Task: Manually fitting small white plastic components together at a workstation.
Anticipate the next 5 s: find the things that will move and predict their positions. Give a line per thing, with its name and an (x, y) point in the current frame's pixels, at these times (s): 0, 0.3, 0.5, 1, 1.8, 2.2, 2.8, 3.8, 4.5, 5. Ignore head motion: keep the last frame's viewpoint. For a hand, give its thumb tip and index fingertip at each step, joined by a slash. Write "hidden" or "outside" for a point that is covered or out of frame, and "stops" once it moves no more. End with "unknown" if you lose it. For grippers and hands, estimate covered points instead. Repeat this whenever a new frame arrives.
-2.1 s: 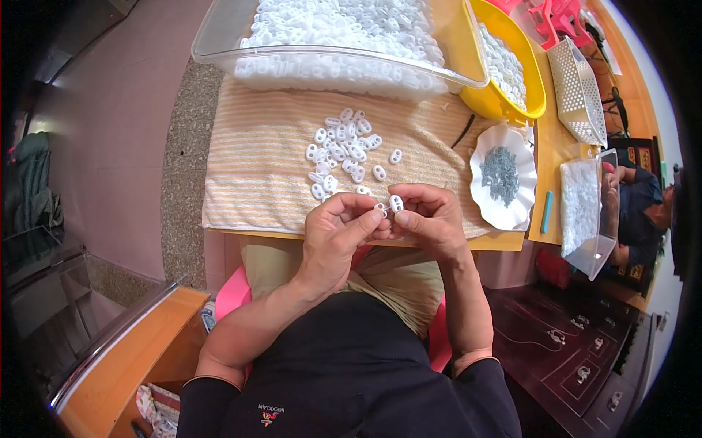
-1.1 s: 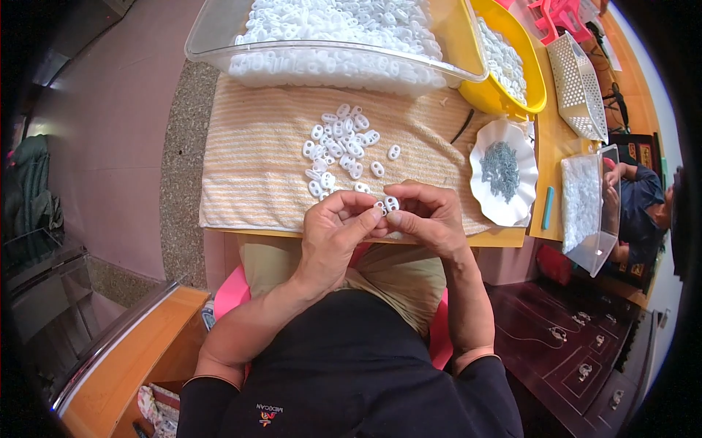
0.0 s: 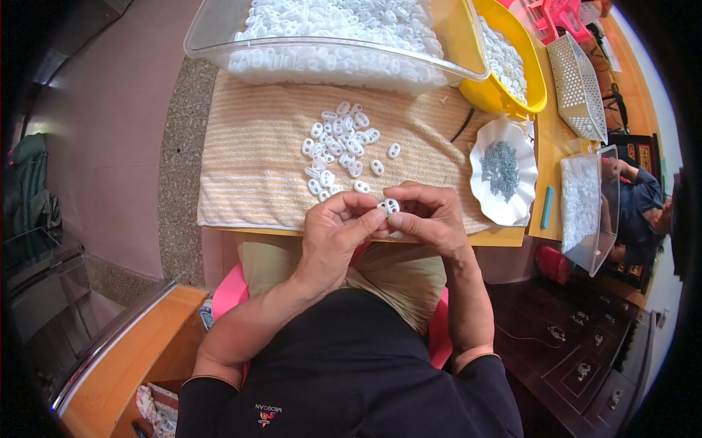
white two-hole oval plastic shell: (392, 207) (393, 208) (392, 208) (393, 210) (393, 217) (390, 222) (389, 220) hidden hidden hidden
left hand: (378, 211)/(378, 203) (380, 211)/(379, 205) (380, 212)/(380, 206) (381, 211)/(381, 207) (380, 218)/(375, 217) (380, 222)/(374, 222) (380, 220)/(371, 220) (389, 222)/(383, 221) (388, 220)/(382, 220) (384, 213)/(378, 215)
right hand: (395, 219)/(386, 193) (396, 221)/(387, 194) (396, 222)/(387, 195) (397, 224)/(388, 197) (394, 234)/(390, 203) (389, 239)/(385, 208) (389, 234)/(385, 210) (480, 174)/(486, 164) (495, 112)/(501, 94) (432, 151)/(433, 136)

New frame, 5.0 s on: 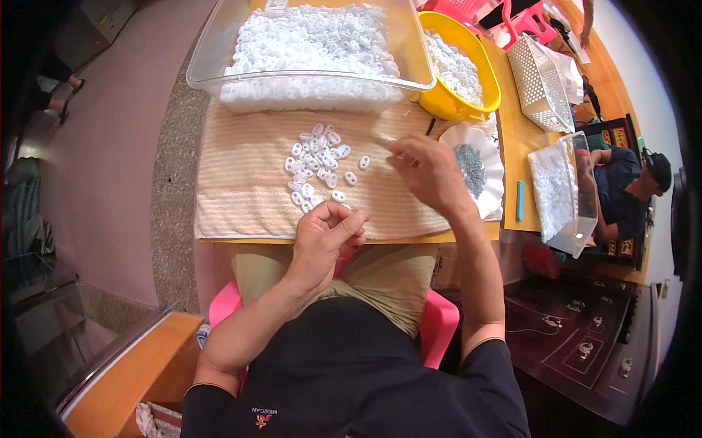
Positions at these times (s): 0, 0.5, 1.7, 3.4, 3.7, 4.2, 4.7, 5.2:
white two-hole oval plastic shell: (364, 162) (365, 161) hidden hidden hidden (378, 167) stops
right hand: (399, 159)/(398, 146) (375, 169)/(373, 161) (373, 198)/(373, 189) (361, 181)/(358, 176) (351, 193)/(351, 184) (361, 190)/(356, 182) (370, 197)/(368, 189) (361, 212)/(356, 204)

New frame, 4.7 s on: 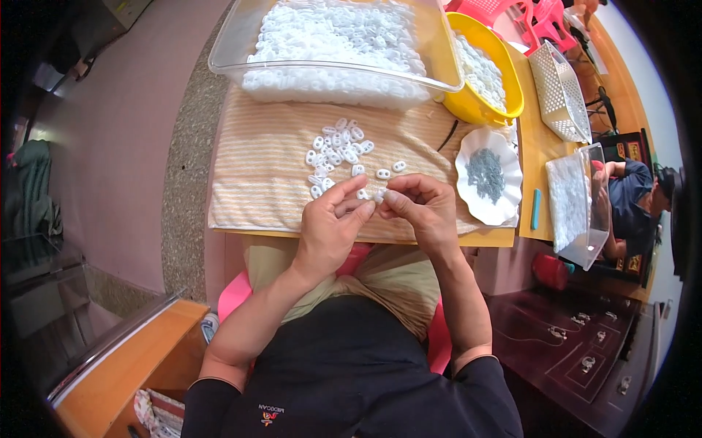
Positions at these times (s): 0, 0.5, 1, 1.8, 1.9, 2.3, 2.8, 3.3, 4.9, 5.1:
small white plastic insert: (380, 196) (373, 202) (383, 219) hidden hidden hidden hidden hidden (386, 219) (386, 217)
left hand: (371, 202)/(367, 185) (367, 203)/(369, 195) (375, 215)/(376, 208) (377, 222)/(378, 213) (377, 221)/(378, 214) (379, 220)/(379, 213) (379, 226)/(378, 219) (379, 222)/(378, 217) (380, 221)/(386, 209) (382, 220)/(387, 209)
right hand: (391, 195)/(389, 187) (381, 210)/(376, 202) (402, 226)/(405, 216) (458, 205)/(475, 188) (460, 203)/(474, 187) (449, 192)/(446, 182) (444, 194)/(443, 188) (434, 193)/(437, 191) (398, 213)/(391, 210) (399, 213)/(392, 211)

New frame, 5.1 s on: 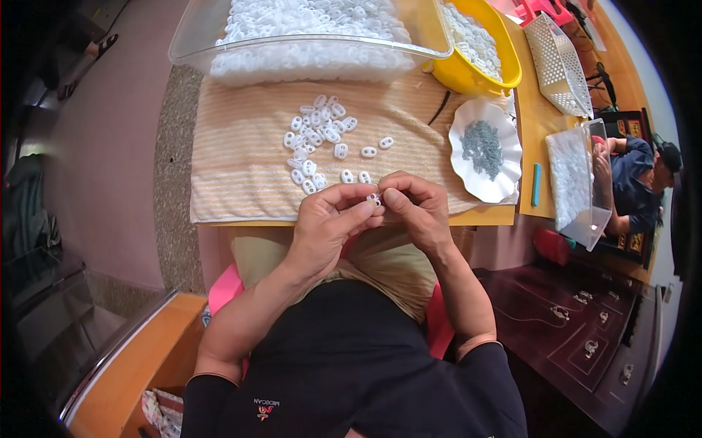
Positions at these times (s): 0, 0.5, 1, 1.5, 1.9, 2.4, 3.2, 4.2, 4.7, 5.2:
right hand: (387, 194)/(380, 192) (384, 196)/(380, 195) (386, 197)/(382, 197) (386, 197)/(381, 195) (385, 200)/(382, 199) (384, 200)/(382, 199) (386, 199)/(382, 199) (383, 202)/(379, 206) (385, 197)/(378, 196) (385, 201)/(383, 203)

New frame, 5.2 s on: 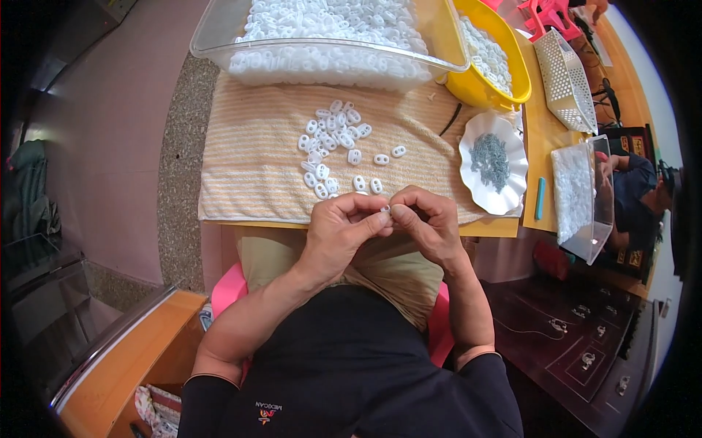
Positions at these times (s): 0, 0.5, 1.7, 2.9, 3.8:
white two-hole oval plastic shell: (398, 151) (398, 151) (398, 151) (399, 168) (399, 165)
small white plastic insert: (386, 210) (386, 212) (384, 205) (375, 197) (376, 198)
left hand: (384, 215)/(387, 205) (385, 216)/(388, 207) (382, 212)/(385, 201) (370, 202)/(374, 191) (371, 202)/(374, 191)
right hand: (396, 209)/(393, 211) (395, 210)/(393, 215) (396, 204)/(390, 208) (412, 182)/(409, 173) (411, 178)/(408, 165)

